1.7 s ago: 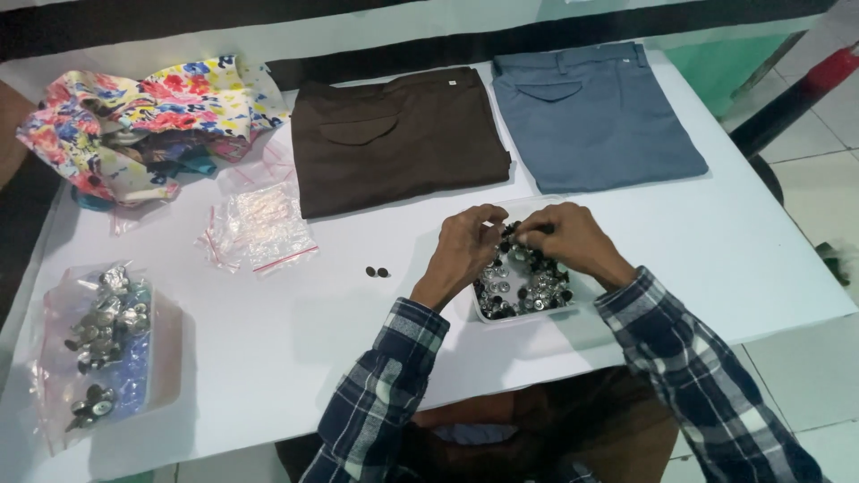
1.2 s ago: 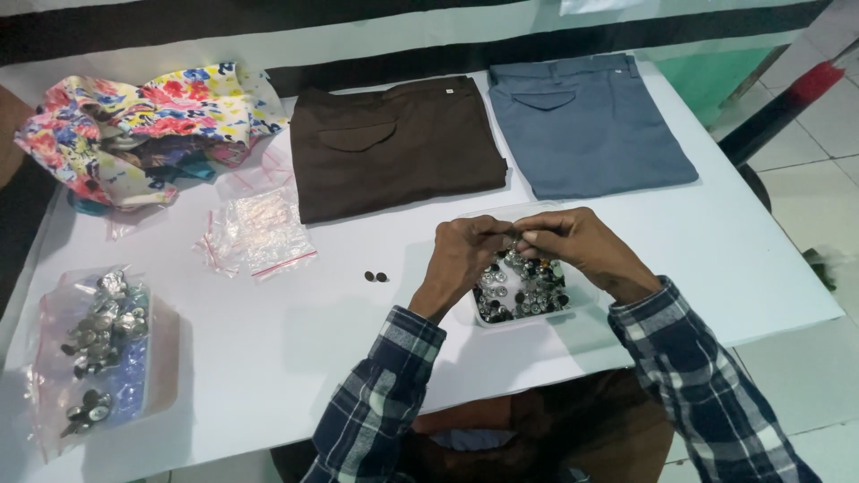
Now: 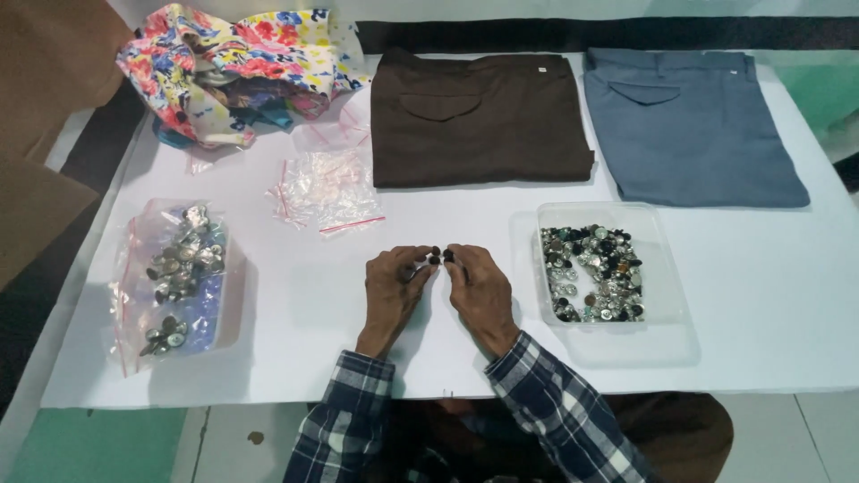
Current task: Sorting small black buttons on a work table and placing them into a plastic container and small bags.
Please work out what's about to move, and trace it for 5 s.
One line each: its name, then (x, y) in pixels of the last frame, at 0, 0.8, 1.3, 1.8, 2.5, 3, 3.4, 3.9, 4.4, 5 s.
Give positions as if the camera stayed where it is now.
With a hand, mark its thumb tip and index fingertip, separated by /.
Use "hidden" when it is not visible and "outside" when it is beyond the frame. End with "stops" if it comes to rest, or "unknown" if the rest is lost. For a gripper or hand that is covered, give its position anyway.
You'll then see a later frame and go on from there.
small black button: hidden hidden hidden hidden hidden hidden hidden (518, 246) (439, 270) (441, 269)
small black button: hidden hidden hidden hidden hidden hidden hidden (538, 263) (449, 273) (451, 270)
left hand: (435, 268)/(433, 251) (566, 260)/(590, 253) (561, 250)/(593, 240) (566, 251)/(588, 239) (564, 234)/(586, 221) (581, 242)/(597, 230) (602, 234)/(617, 222) (514, 253)/(516, 240) (433, 274)/(438, 268) (494, 270)/(497, 259)
right hand: (449, 261)/(451, 247) (613, 294)/(603, 290) (627, 265)/(607, 254) (601, 265)/(586, 264) (591, 271)/(575, 263) (602, 247)/(591, 238) (626, 238)/(614, 220) (544, 269)/(541, 253) (455, 274)/(452, 269) (584, 269)/(575, 261)

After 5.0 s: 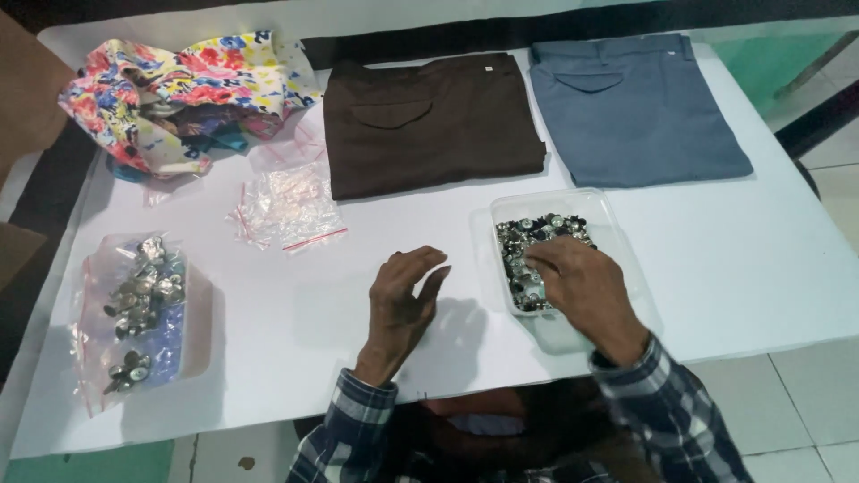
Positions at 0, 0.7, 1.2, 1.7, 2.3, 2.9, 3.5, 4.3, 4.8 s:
left hand: (446, 269)/(447, 259) (533, 263)/(538, 247) (525, 244)/(535, 236) (522, 237)/(532, 227) (526, 237)/(536, 230) (525, 241)/(532, 235) (525, 242)/(531, 236) (526, 243)/(531, 237) (501, 266)/(507, 257)
right hand: (534, 258)/(525, 251) (546, 249)/(538, 236) (550, 259)/(533, 256) (555, 249)/(545, 242) (564, 260)/(548, 254) (594, 236)/(576, 233) (570, 256)/(555, 255) (572, 249)/(556, 243) (536, 254)/(528, 234)

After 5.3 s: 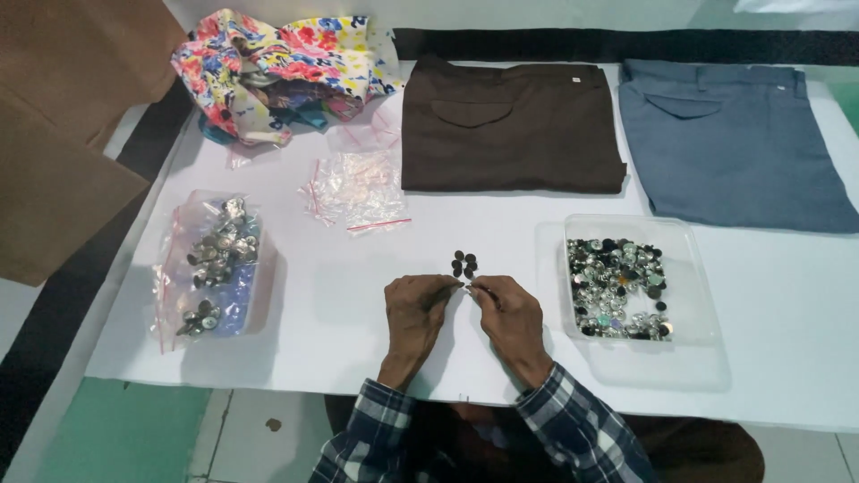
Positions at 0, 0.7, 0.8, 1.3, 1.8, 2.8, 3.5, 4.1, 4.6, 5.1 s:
small black button: hidden hidden hidden hidden hidden hidden (629, 258) (638, 268) (632, 270) (564, 288)
left hand: (449, 288)/(456, 282) (445, 288)/(450, 278) (446, 290)/(446, 275) (445, 292)/(445, 277) (581, 304)/(592, 299) (627, 282)/(645, 270) (618, 273)/(633, 261) (629, 279)/(649, 259) (632, 284)/(649, 263) (556, 298)/(562, 286)
right hand: (477, 289)/(475, 283) (475, 286)/(475, 278) (478, 288)/(478, 279) (480, 290)/(479, 280) (653, 283)/(644, 272) (658, 272)/(647, 252) (637, 271)/(640, 238) (648, 282)/(657, 240) (647, 283)/(640, 268) (577, 298)/(571, 284)

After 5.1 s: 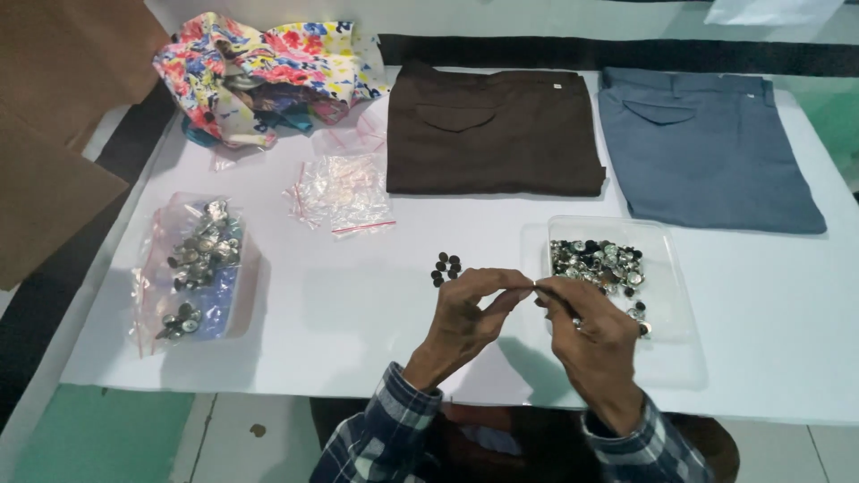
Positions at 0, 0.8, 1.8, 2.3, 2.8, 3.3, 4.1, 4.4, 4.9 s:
small clear zip bag: hidden hidden hidden hidden (351, 194) (341, 199) (343, 200) (359, 212) (446, 247)
small black button: (536, 286) (441, 280) (440, 288) (440, 288) (440, 288) (440, 288) hidden hidden hidden
left hand: (526, 295)/(531, 284) (432, 284)/(440, 279) (314, 207)/(293, 192) (305, 199)/(305, 195) (344, 203)/(333, 194) (328, 197)/(312, 175) (325, 203)/(329, 195) (348, 229)/(340, 224) (436, 251)/(441, 244)
right hand: (546, 295)/(540, 282) (448, 287)/(440, 279) (366, 277)/(355, 262) (345, 245)/(341, 226) (340, 218)/(359, 204) (361, 217)/(362, 211) (359, 210)/(361, 205) (376, 243)/(405, 219) (461, 251)/(457, 230)

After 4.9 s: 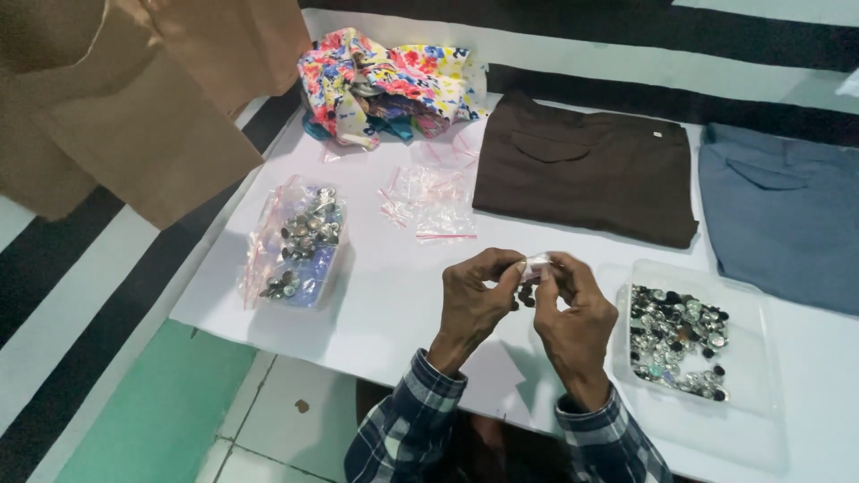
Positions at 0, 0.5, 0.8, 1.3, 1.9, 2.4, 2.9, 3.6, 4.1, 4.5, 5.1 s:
small clear zip bag: (536, 266) (545, 267) (550, 278) (563, 276) (561, 275) (583, 286) (572, 298) (590, 316) (591, 322) (574, 328) (512, 293)
left hand: (526, 268)/(532, 262) (540, 272)/(541, 273) (537, 276)/(539, 272) (545, 281)/(551, 280) (552, 261)/(565, 261) (591, 277)/(590, 290) (569, 288)/(579, 260) (578, 348)/(596, 324) (584, 344)/(590, 330) (566, 354)/(563, 334) (494, 301)/(507, 296)
right hand: (548, 272)/(549, 252) (562, 287)/(546, 273) (567, 303)/(552, 293) (577, 304)/(562, 291) (567, 306)/(562, 308) (597, 295)/(590, 287) (600, 316)/(582, 309) (597, 339)/(586, 276) (595, 353)/(602, 297) (592, 358)/(592, 314) (562, 302)/(551, 281)

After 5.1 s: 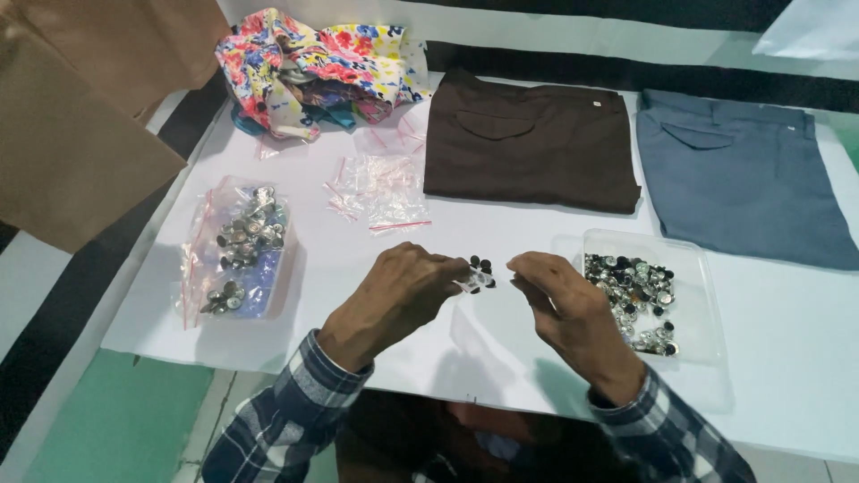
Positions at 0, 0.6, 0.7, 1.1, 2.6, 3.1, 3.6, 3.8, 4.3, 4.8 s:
small clear zip bag: (470, 280) (452, 271) (453, 270) (463, 274) (454, 267) (451, 266) stops
left hand: (452, 291)/(465, 284) (438, 283)/(445, 275) (438, 281)/(445, 273) (453, 281)/(457, 274) (435, 273)/(441, 265) (432, 272)/(439, 265) (436, 270)/(443, 263) (429, 269)/(430, 264) stops
right hand: (519, 284)/(506, 265) (489, 289)/(486, 281) (489, 287)/(488, 277) (478, 270)/(469, 257) (494, 251)/(483, 233) (489, 265)/(478, 254) (476, 256)/(464, 239) (483, 283)/(476, 268) (487, 281)/(482, 265) (477, 250)/(466, 234)

